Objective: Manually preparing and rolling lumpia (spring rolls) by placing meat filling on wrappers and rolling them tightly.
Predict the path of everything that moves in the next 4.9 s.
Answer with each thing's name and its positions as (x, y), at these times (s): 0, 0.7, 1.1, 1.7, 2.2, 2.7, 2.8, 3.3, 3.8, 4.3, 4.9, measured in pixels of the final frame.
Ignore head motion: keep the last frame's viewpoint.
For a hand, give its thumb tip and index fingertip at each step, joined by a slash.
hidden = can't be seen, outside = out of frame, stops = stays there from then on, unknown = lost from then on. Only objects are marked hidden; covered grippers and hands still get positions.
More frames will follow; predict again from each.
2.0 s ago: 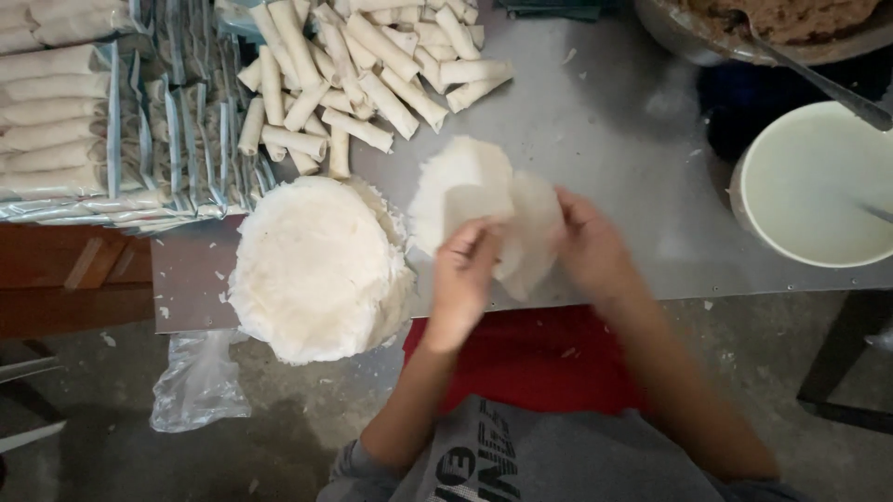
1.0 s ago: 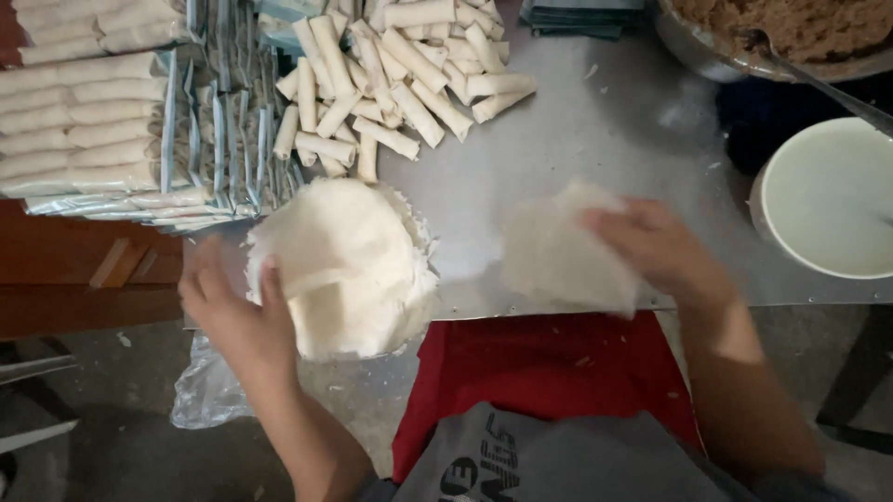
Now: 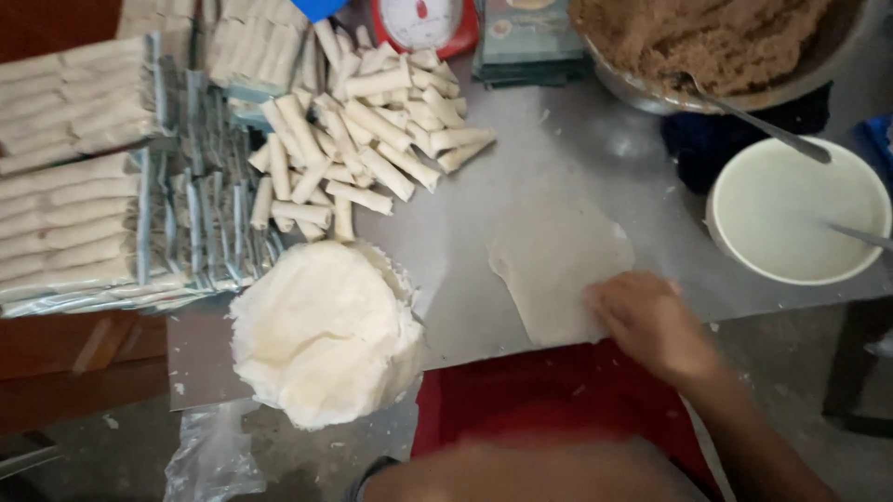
metal fork: (754, 120) (754, 120) (754, 120) (754, 120) (739, 106) (757, 59) (696, 149) (623, 281) (674, 219) (743, 135) (743, 135)
dollop of meat filling: hidden hidden hidden hidden hidden hidden (616, 159) (560, 305) (553, 293) hidden hidden
right hand: (604, 303)/(602, 295) (569, 177)/(565, 154) (558, 190)/(552, 167) (557, 137)/(554, 144) (770, 123)/(762, 123) (781, 75)/(752, 51) (742, 174)/(729, 158) (655, 285)/(623, 274) (792, 181)/(788, 197) (570, 296)/(571, 292) (592, 287)/(583, 276)

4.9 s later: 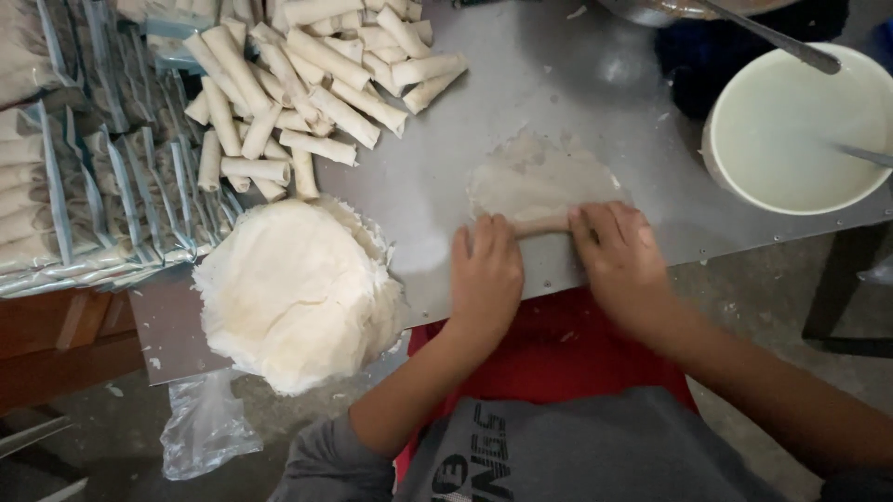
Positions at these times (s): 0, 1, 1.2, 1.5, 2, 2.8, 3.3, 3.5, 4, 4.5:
thin lumpia wrapper: (544, 195) (531, 187) (532, 188) (529, 180) (538, 175) (536, 153) (542, 123) (533, 138) (439, 79) hidden
left hand: (503, 240)/(508, 232) (519, 224)/(523, 212) (519, 212)/(517, 176) (522, 234)/(535, 214) (514, 181)/(531, 180) (534, 168)/(518, 120) (512, 153)/(527, 111) (517, 132)/(525, 128) (438, 109)/(437, 79) (324, 276)/(306, 256)
right hand: (582, 227)/(572, 215) (561, 220)/(549, 219) (546, 199)/(539, 201) (563, 211)/(553, 209) (550, 172)/(553, 180) (544, 152)/(543, 153) (557, 107)/(549, 107) (546, 146)/(532, 125) (532, 148)/(538, 129) (541, 145)/(532, 141)

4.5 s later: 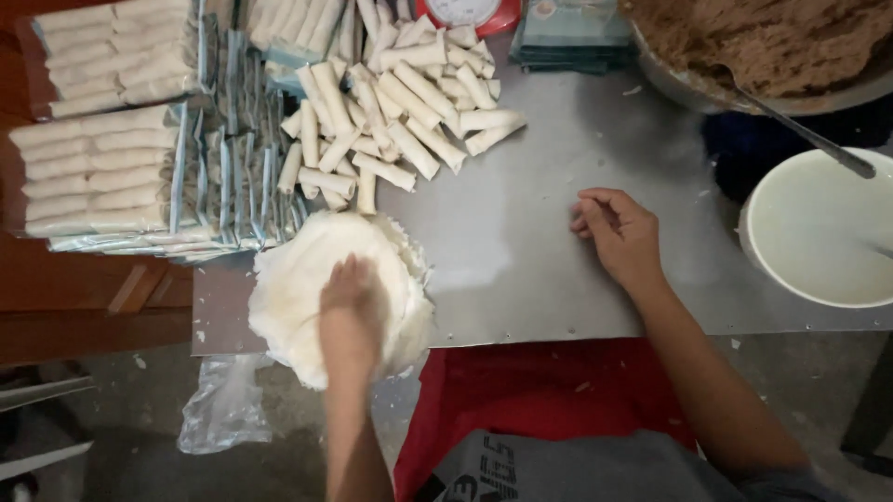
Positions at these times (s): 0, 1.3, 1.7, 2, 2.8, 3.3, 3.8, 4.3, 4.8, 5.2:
thin lumpia wrapper: (338, 297) (563, 261) (592, 263) (583, 272) (583, 272) (583, 272) (583, 272) (583, 272) (596, 250) (587, 253)
metal fork: (798, 130) (798, 130) (798, 130) (798, 130) (787, 92) (827, 52) (662, 292) (725, 219) (808, 123) (808, 123)
dollop of meat filling: hidden hidden hidden hidden hidden (722, 45) (582, 300) (588, 296) hidden hidden
left hand: (372, 285)/(359, 264) (564, 317)/(564, 288) (553, 287)/(547, 276) (584, 312)/(555, 267) (623, 338)/(619, 273) (613, 344)/(569, 255) (606, 347)/(540, 252) (563, 335)/(574, 308) (595, 280)/(594, 266) (590, 296)/(592, 291)
right hand: (586, 201)/(578, 196) (596, 205)/(592, 183) (738, 228)/(768, 186) (607, 260)/(605, 231) (829, 136)/(836, 155) (856, 81)/(830, 55) (718, 302)/(693, 296) (838, 175)/(810, 129) (610, 252)/(609, 229) (619, 281)/(626, 274)

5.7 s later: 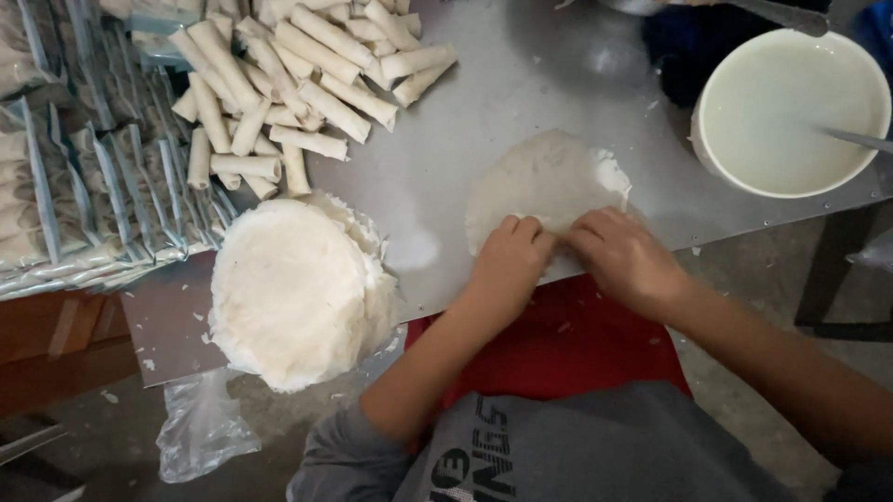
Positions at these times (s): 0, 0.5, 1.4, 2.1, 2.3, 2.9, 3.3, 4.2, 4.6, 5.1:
thin lumpia wrapper: (547, 192) (549, 192) (540, 188) (549, 185) (547, 175) (551, 180) (551, 173) (563, 144) (547, 119) (439, 63)
left hand: (532, 249)/(542, 245) (511, 258)/(515, 234) (518, 237)/(523, 225) (526, 197)/(533, 193) (534, 217)/(540, 209) (527, 174)/(538, 180) (530, 163)/(535, 166) (536, 154)/(539, 126) (537, 111)/(544, 112) (451, 102)/(447, 75)
right hand: (573, 252)/(569, 243) (588, 239)/(592, 228) (570, 228)/(557, 226) (555, 204)/(551, 200) (563, 201)/(555, 200) (559, 173)/(562, 174) (564, 164)/(562, 167) (589, 104)/(580, 110) (554, 136)/(546, 110) (552, 133)/(578, 121)

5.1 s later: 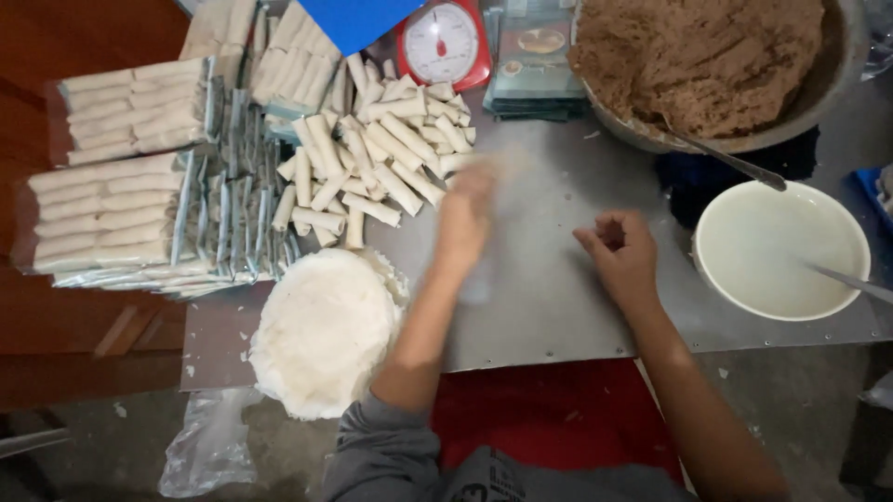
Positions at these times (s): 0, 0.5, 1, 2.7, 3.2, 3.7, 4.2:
thin lumpia wrapper: hidden hidden (438, 271) (447, 321) (499, 292) (571, 270) (567, 241)
thin lumpia wrapper: hidden hidden hidden (406, 310) (444, 293) (454, 315) (332, 322)
left hand: (496, 194)/(497, 174) (369, 321)/(351, 292) (465, 291)/(455, 278) (382, 301)/(380, 269) (454, 293)/(454, 280) (419, 286)/(405, 277) (427, 271)/(399, 239)
right hand: (576, 231)/(600, 224) (585, 229)/(592, 230) (490, 285)/(478, 288) (473, 258)/(450, 270) (525, 279)/(523, 274) (609, 228)/(629, 233) (543, 283)/(548, 260)

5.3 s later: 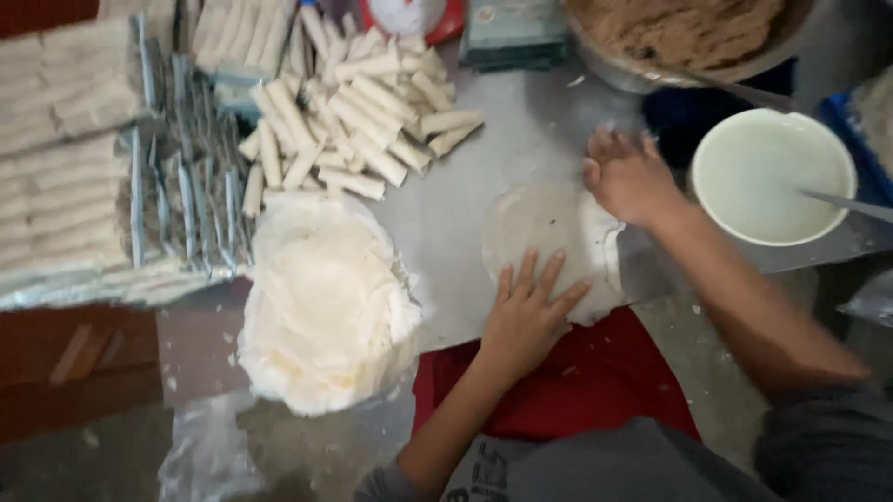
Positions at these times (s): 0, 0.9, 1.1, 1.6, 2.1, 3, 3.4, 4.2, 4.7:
thin lumpia wrapper: (553, 251) (553, 251) (553, 251) (554, 253) (555, 226) (557, 231) (553, 225) (564, 220) (562, 213)
metal fork: (726, 86) (657, 209) (637, 268) (639, 216) (739, 91) stops
dollop of meat filling: hidden (568, 210) (564, 276) (560, 276) hidden hidden hidden hidden hidden
left hand: (567, 328)/(589, 279) (568, 314)/(565, 311) (565, 310)/(561, 316) (552, 310)/(561, 315) (552, 238)/(542, 251) (532, 281)/(538, 270) (530, 277)/(531, 272) (555, 262)/(563, 254) (552, 231)/(553, 230)
right hand: (580, 167)/(588, 144) (690, 197)/(667, 199) (669, 273)/(645, 274) (673, 232)/(640, 206) (620, 202)/(613, 199) (606, 276)/(598, 268) (582, 284)/(559, 269) (587, 263)/(576, 255) (574, 231)/(573, 229)

